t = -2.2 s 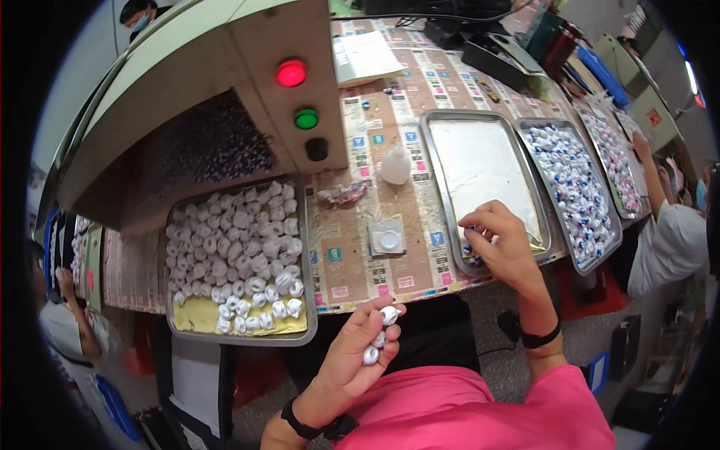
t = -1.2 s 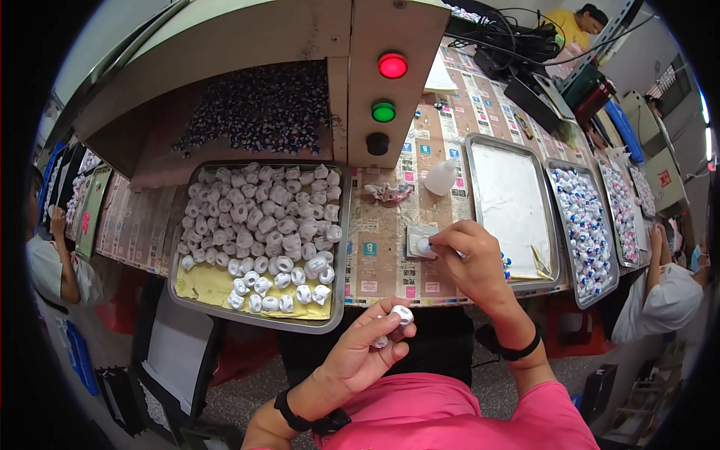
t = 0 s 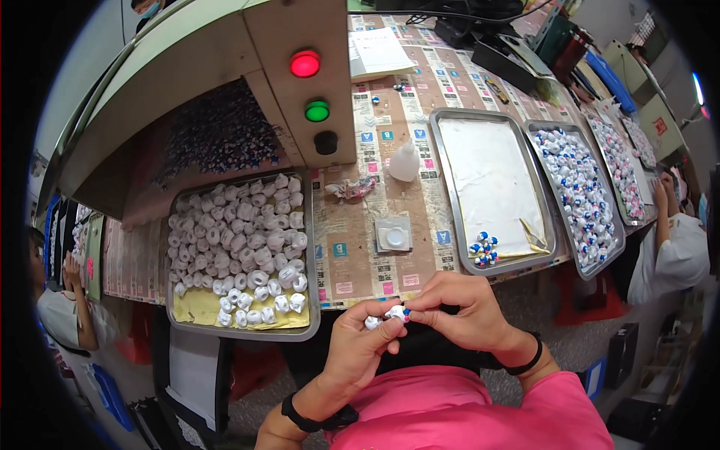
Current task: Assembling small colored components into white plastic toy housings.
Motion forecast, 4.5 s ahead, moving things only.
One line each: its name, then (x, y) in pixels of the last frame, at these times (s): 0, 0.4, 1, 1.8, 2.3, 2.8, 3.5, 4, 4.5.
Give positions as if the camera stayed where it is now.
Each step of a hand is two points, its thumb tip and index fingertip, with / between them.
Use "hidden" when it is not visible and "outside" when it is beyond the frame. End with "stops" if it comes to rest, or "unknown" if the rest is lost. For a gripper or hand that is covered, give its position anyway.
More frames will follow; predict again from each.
first handful of white plastic housings: (385, 318) (411, 311) (395, 343) (392, 341) (386, 321) (370, 319) (384, 332) (381, 322) (389, 317)
small blue toy component: (406, 313) (448, 299) hidden hidden hidden hidden hidden hidden hidden
small blue toy component: hidden hidden hidden (495, 230) (462, 256) (434, 242) (397, 234) (406, 241) (401, 313)
left hand: (397, 321)/(398, 303) (405, 320)/(415, 299) (396, 331)/(411, 326) (390, 335)/(401, 315) (377, 324)/(388, 296) (366, 325)/(374, 294) (374, 339)/(387, 315) (370, 325)/(382, 305) (380, 321)/(390, 301)
right hand: (417, 315)/(412, 306) (464, 300)/(462, 290) (602, 227)/(605, 220) (499, 233)/(496, 227) (469, 255)/(457, 242) (438, 251)/(431, 232) (412, 236)/(403, 228) (422, 245)/(412, 237) (411, 318)/(406, 303)

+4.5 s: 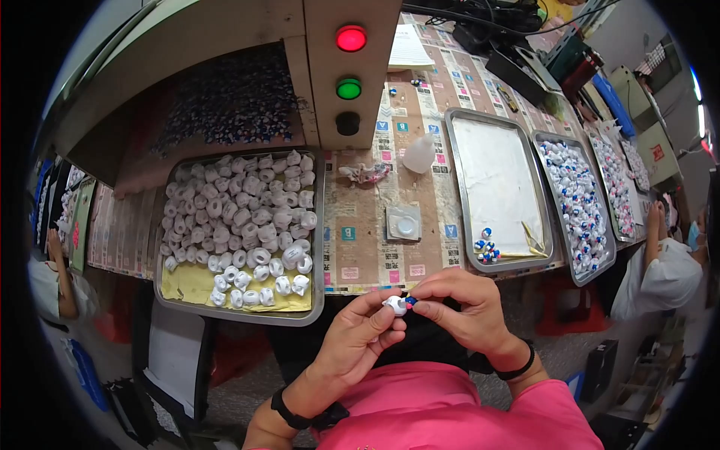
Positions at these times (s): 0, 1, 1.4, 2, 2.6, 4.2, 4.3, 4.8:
first handful of white plastic housings: (394, 306) (403, 343) (419, 332) (405, 323) (382, 302) (394, 293) (397, 294) (403, 305)
small blue toy component: hidden hidden hidden (488, 231) (435, 237) (410, 291) (409, 294) (414, 305)
left hand: (385, 310)/(395, 290) (409, 324)/(424, 318) (423, 329)/(431, 319) (393, 322)/(410, 308) (367, 304)/(380, 286) (386, 301)/(392, 280) (389, 303)/(393, 281) (402, 316)/(401, 292)
right hand: (418, 308)/(416, 292) (591, 227)/(594, 222) (551, 231)/(551, 221) (493, 233)/(485, 225) (441, 241)/(433, 229) (421, 296)/(416, 282) (420, 297)/(415, 284) (425, 309)/(419, 297)

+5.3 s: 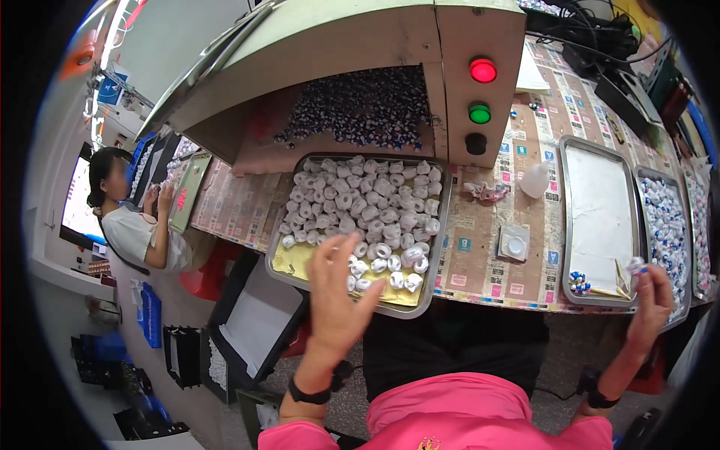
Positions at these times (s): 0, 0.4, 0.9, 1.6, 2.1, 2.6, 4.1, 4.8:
second handful of white plastic housings: (358, 276) (358, 276) (333, 256) (301, 266) (410, 294) (487, 317) (460, 324) (477, 323)
small blue toy component: hidden hidden hidden hidden hidden (578, 266) (517, 252) (506, 297)
left hand: (381, 287)/(359, 243) (365, 278)/(346, 236) (341, 253)/(337, 243) (284, 247)/(294, 227) (380, 265)/(405, 255) (477, 291)/(498, 283) (468, 298)/(486, 289) (481, 303)/(497, 291)
right hand: (645, 279)/(648, 269) (691, 265)/(693, 259) (683, 257)/(685, 249) (607, 276)/(608, 265) (577, 271)/(577, 264) (580, 269)/(575, 257) (526, 254)/(523, 247) (513, 305)/(514, 290)

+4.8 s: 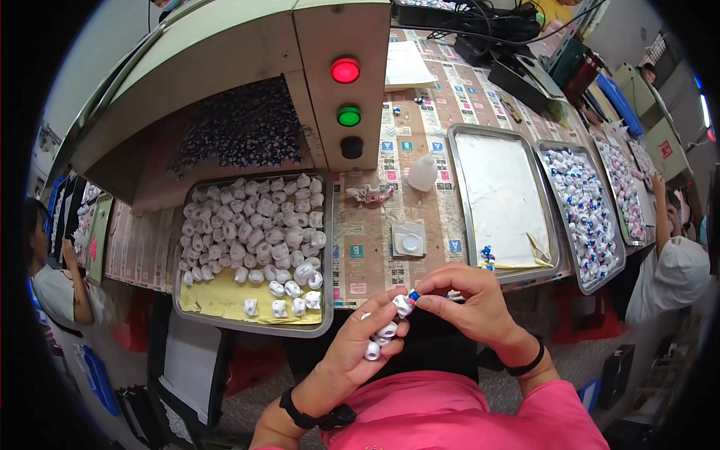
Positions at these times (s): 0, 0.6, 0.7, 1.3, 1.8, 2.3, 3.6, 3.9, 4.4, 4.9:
second handful of white plastic housings: (386, 328) (395, 333) (396, 332) (391, 350) (400, 354) (391, 351) (367, 336) (365, 336) (369, 334) (377, 331)
small blue toy component: (413, 296) (424, 309) (424, 307) (567, 235) hidden hidden hidden hidden hidden hidden
small blue toy component: hidden hidden hidden hidden hidden (484, 250) (431, 247) (412, 240) (421, 245) (413, 297)
left hand: (389, 306)/(404, 290) (406, 319)/(421, 304) (408, 319)/(422, 304) (396, 331)/(407, 321) (399, 331)/(414, 328) (401, 339)/(410, 321) (369, 314)/(378, 304) (371, 317)/(382, 302) (372, 310)/(388, 298) (383, 309)/(390, 297)
right hand: (423, 301)/(420, 287) (432, 315)/(430, 303) (431, 315)/(429, 304) (568, 246)/(572, 241) (596, 240)/(599, 234) (486, 257)/(488, 245) (438, 252)/(434, 240) (422, 244)/(417, 234) (430, 248)/(426, 241) (426, 299)/(422, 285)

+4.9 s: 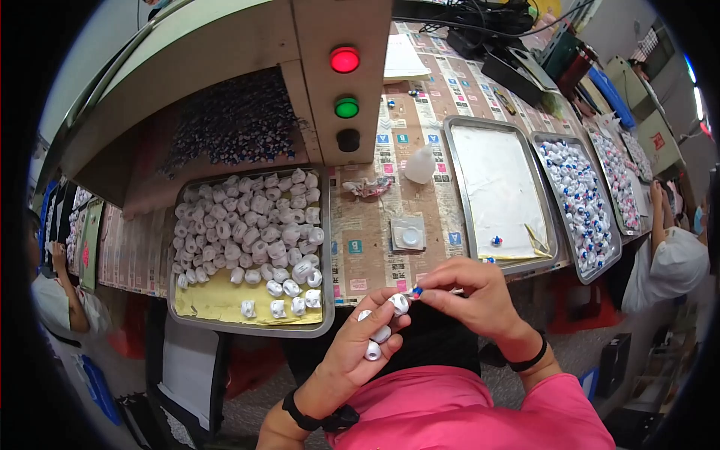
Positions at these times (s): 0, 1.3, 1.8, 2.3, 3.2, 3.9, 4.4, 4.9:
second handful of white plastic housings: (380, 327) (393, 336) (392, 337) (373, 340) (370, 341) (375, 337) (382, 333) (383, 338)
small blue toy component: (416, 291) (552, 220) hidden hidden hidden hidden hidden hidden
small blue toy component: (496, 241) (496, 241) (496, 241) (470, 239) (414, 234) (422, 245) (410, 313) (407, 322)
left hand: (385, 304)/(392, 293) (388, 301)/(414, 300) (386, 310)/(406, 305) (369, 307)/(390, 306) (367, 315)/(383, 300) (373, 316)/(383, 301) (387, 322)/(394, 300) (393, 333)/(395, 308)
right hand: (429, 293)/(425, 278) (557, 231)/(558, 229) (581, 222)/(582, 216) (496, 236)/(490, 229) (424, 237)/(420, 230) (432, 245)/(428, 239) (420, 314)/(415, 300) (414, 327)/(413, 315)

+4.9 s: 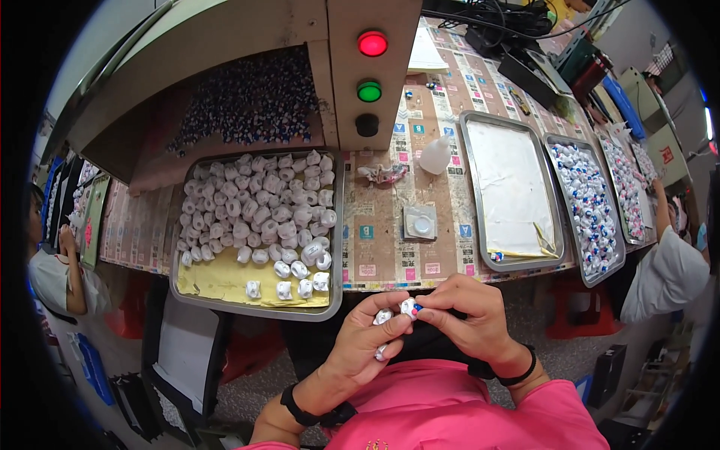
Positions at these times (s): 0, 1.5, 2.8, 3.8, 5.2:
second handful of white plastic housings: (389, 324) (391, 326) (380, 317) (385, 305) (322, 298)
small blue toy component: (496, 256) (496, 253) (423, 219) (427, 252) (569, 223)
left hand: (400, 319)/(403, 294) (388, 302)/(416, 294) (375, 301)/(389, 288) (384, 297)/(391, 277) (329, 287)/(341, 270)
right hand: (423, 314)/(422, 302) (496, 257)/(498, 254) (433, 224)/(430, 219) (436, 257)/(433, 246) (563, 232)/(562, 229)

